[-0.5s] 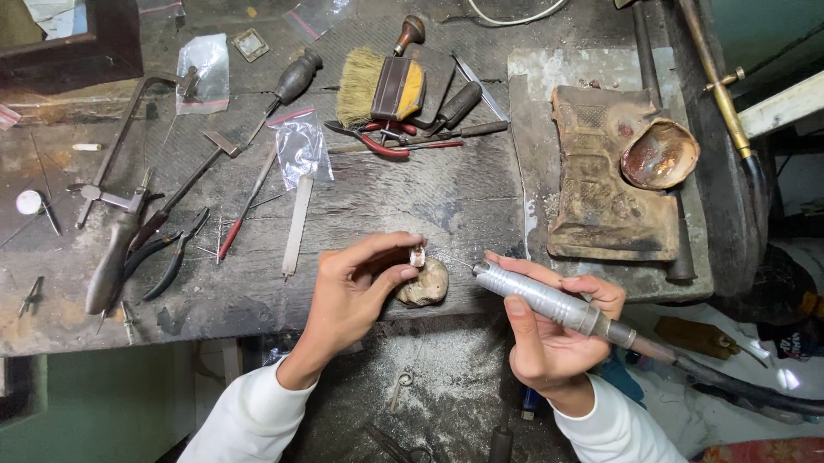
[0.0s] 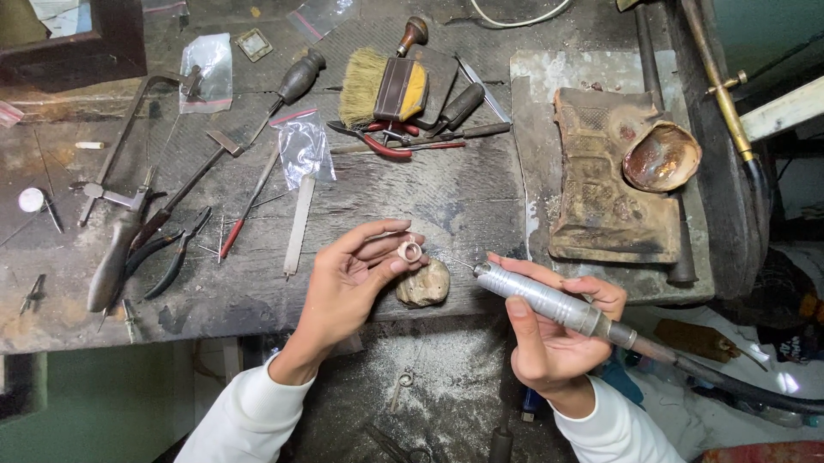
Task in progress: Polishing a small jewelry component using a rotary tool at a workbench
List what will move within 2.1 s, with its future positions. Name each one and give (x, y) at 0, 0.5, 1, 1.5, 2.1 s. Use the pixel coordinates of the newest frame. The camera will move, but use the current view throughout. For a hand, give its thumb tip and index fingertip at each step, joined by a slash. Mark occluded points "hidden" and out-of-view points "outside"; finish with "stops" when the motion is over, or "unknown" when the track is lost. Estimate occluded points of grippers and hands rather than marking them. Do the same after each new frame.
small metal ring: (409, 252) (401, 245) (406, 249) (404, 255) (375, 271)
silver rotary tool handpiece: (547, 301) (545, 302) (545, 302) (540, 310) (544, 322)
left hand: (405, 263)/(406, 228) (395, 250)/(407, 233) (405, 261)/(407, 234) (409, 271)/(395, 228) (351, 289)/(371, 256)
right hand: (515, 300)/(567, 291) (515, 301)/(565, 292) (515, 300)/(566, 291) (493, 305)/(551, 295) (507, 320)/(557, 308)

